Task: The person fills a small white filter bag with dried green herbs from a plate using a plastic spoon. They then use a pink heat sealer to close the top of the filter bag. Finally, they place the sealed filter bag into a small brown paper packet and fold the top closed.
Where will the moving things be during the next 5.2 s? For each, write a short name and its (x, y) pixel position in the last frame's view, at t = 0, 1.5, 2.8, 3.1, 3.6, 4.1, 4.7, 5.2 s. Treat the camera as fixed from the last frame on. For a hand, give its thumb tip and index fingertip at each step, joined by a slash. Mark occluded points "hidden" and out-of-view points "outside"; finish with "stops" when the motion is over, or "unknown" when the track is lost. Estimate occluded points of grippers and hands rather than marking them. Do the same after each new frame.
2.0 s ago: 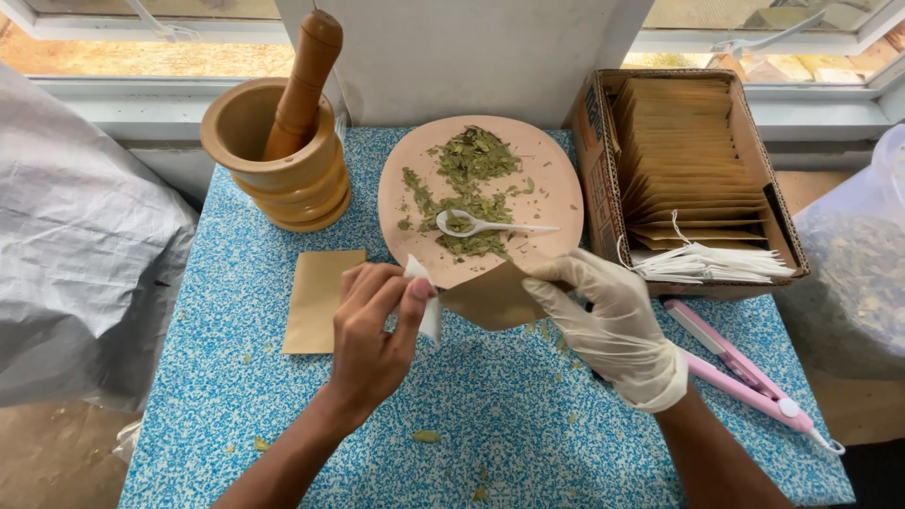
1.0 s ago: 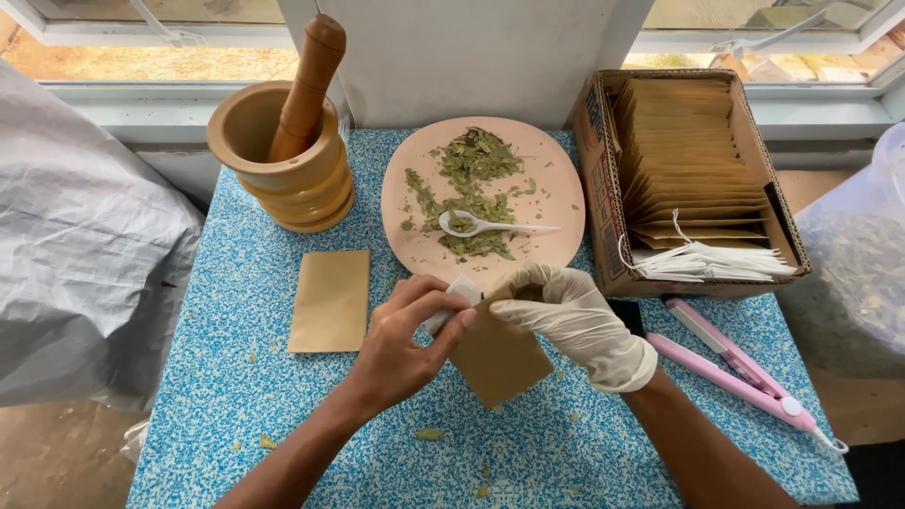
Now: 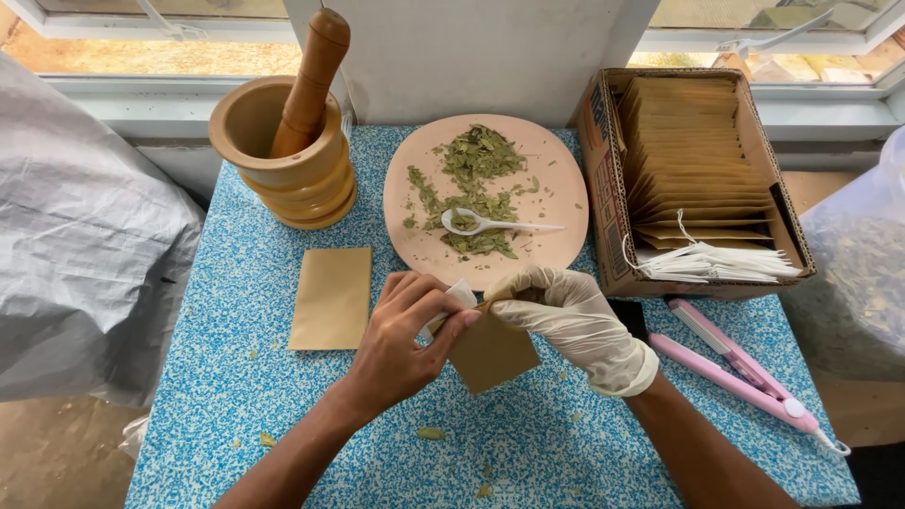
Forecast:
white filter bag with herbs: (458, 296) (473, 313) (448, 283) (449, 288) (452, 292) (450, 293) (437, 234) (451, 245)
brown paper packet: (492, 349) (490, 358) (465, 274) (453, 277) (445, 277) (436, 274) (474, 296) (470, 295)
left hand: (472, 313)/(464, 318) (489, 344)/(474, 336) (488, 307)/(460, 302) (494, 318)/(462, 306) (469, 314)/(460, 315) (467, 317)/(464, 316) (497, 338)/(442, 245) (481, 339)/(455, 251)
right hand: (489, 310)/(489, 296) (499, 322)/(527, 332) (504, 316)/(500, 312) (490, 326)/(489, 317) (495, 316)/(495, 305) (492, 329)/(455, 304) (519, 294)/(518, 285) (505, 297)/(515, 285)

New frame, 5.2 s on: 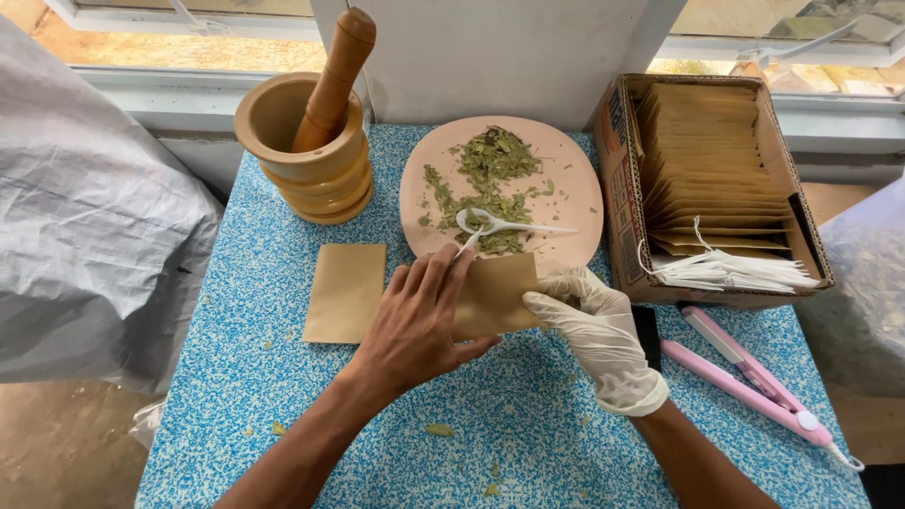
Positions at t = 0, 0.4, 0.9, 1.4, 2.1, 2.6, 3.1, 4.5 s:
white filter bag with herbs: (468, 245) (466, 243) (466, 244) (424, 207) (444, 263) stops
brown paper packet: (485, 296) (481, 293) (480, 293) (512, 267) (521, 263) (522, 268) (522, 270) (512, 291)
left hand: (494, 339)/(473, 251) (484, 326)/(470, 250) (482, 323)/(468, 250) (491, 319)/(428, 214) (456, 278)/(456, 275) (455, 279)/(455, 280) (456, 277)/(456, 274) (446, 275)/(448, 273)
right hand: (519, 298)/(530, 288) (515, 298)/(522, 288) (503, 298)/(509, 281) (545, 267)/(561, 263) (561, 270)/(570, 258) (567, 276)/(572, 263) (561, 286)/(566, 268) (541, 326)/(535, 306)

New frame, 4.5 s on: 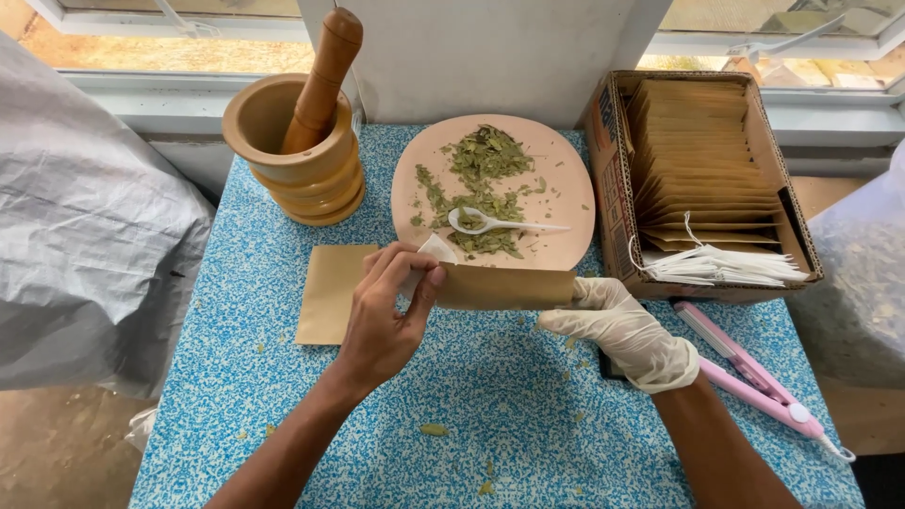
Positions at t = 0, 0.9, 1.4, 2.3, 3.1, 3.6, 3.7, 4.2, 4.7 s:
white filter bag with herbs: (431, 256) (435, 261) (438, 261) (443, 261) (435, 259) (435, 259) (436, 260) (434, 259) (448, 222)
brown paper packet: (505, 287) (510, 291) (516, 278) (522, 279) (511, 283) (510, 284) (509, 287) (509, 285) (507, 293)
left hand: (438, 272)/(440, 270) (444, 281)/(445, 278) (453, 284)/(450, 282) (458, 286)/(453, 281) (452, 280)/(450, 276) (451, 278)/(447, 280) (452, 278)/(448, 281) (450, 276)/(448, 282) (489, 337)/(466, 249)
right hand: (534, 321)/(528, 301) (547, 320)/(535, 300) (546, 306)/(526, 276) (566, 308)/(541, 278) (568, 311)/(535, 275) (575, 296)/(535, 274) (582, 291)/(540, 274) (574, 300)/(525, 270) (580, 290)/(537, 274)

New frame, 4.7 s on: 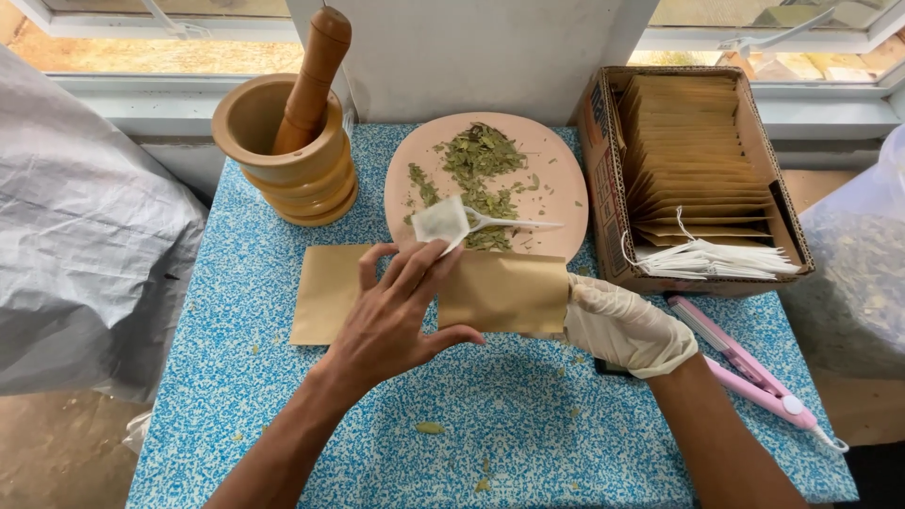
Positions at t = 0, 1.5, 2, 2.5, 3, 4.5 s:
white filter bag with herbs: (441, 223) (492, 270) (495, 273) (493, 274) (493, 274) (480, 265)
brown paper packet: (502, 293) (481, 324) (478, 324) (479, 326) (478, 328) (456, 316)
left hand: (484, 337)/(460, 249) (503, 376)/(489, 276) (505, 377)/(496, 284) (506, 373)/(498, 286) (503, 372)/(497, 286) (499, 347)/(480, 272)
right hand: (574, 288)/(532, 273) (523, 314)/(485, 317) (528, 317)/(482, 306) (515, 324)/(485, 316) (515, 317)/(476, 311) (562, 295)/(493, 289)

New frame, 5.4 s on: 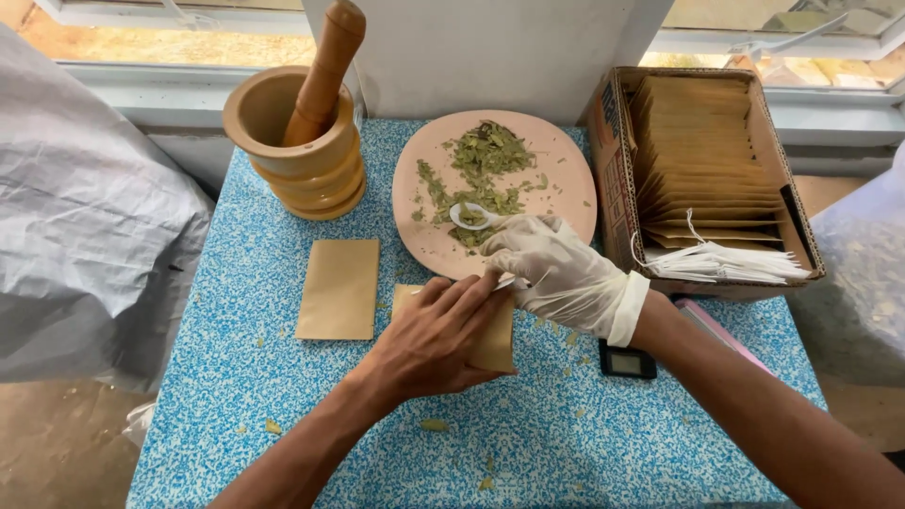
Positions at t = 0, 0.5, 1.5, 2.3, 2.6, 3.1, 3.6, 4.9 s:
white filter bag with herbs: (509, 281) (504, 287) (541, 277) (528, 285) (527, 284) (523, 288) (517, 294) (519, 312)
brown paper packet: (474, 331) (477, 333) (455, 304) (457, 305) (459, 307) (460, 310) (463, 311) (466, 329)
left hand: (514, 369)/(515, 287) (511, 370)/(513, 292) (496, 334)/(474, 251) (498, 338)/(477, 254) (504, 341)/(479, 254) (505, 341)/(479, 257) (507, 344)/(485, 259) (509, 380)/(498, 281)
right hand: (503, 279)/(498, 272) (497, 280)/(501, 270) (524, 290)/(545, 291) (482, 297)/(506, 285) (484, 292)/(511, 289) (495, 282)/(511, 276) (492, 298)/(503, 282) (529, 409)/(495, 333)

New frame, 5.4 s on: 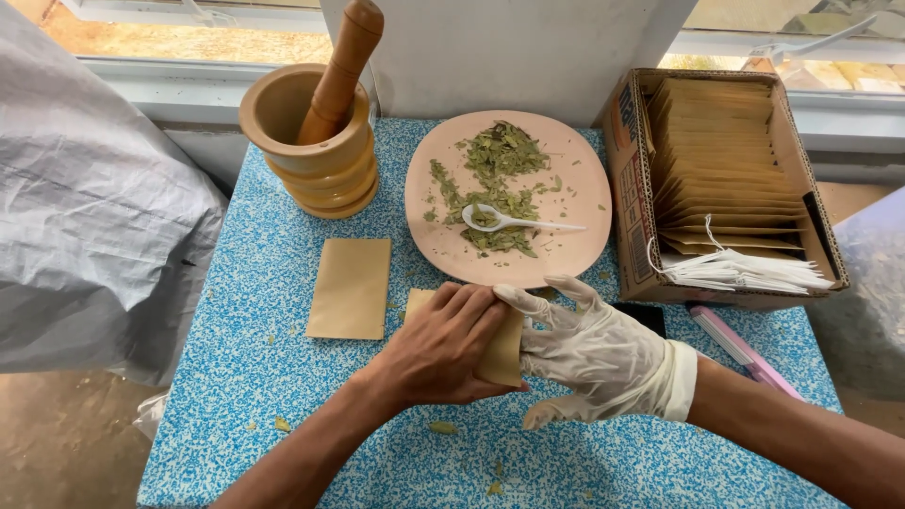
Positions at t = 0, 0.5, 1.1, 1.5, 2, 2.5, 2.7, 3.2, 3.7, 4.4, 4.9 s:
brown paper packet: (484, 339) (485, 341) (490, 345) (499, 336) (501, 345) (502, 345) (498, 346) (497, 344) (487, 331) (488, 335) (491, 337)
left hand: (525, 396)/(510, 308) (525, 394)/(513, 304) (531, 400)/(512, 313) (516, 367)/(508, 287) (503, 368)/(505, 314) (503, 372)/(508, 313) (507, 366)/(505, 314) (507, 365)/(503, 314) (498, 356)/(500, 283) stops
right hand: (526, 427)/(482, 345) (519, 433)/(485, 329) (515, 442)/(472, 326) (516, 380)/(493, 335) (532, 347)/(499, 317) (503, 404)/(484, 299) (492, 405)/(478, 325) (496, 408)/(537, 350) (530, 367)/(526, 360) (539, 334)/(535, 344) (551, 394)/(538, 344)

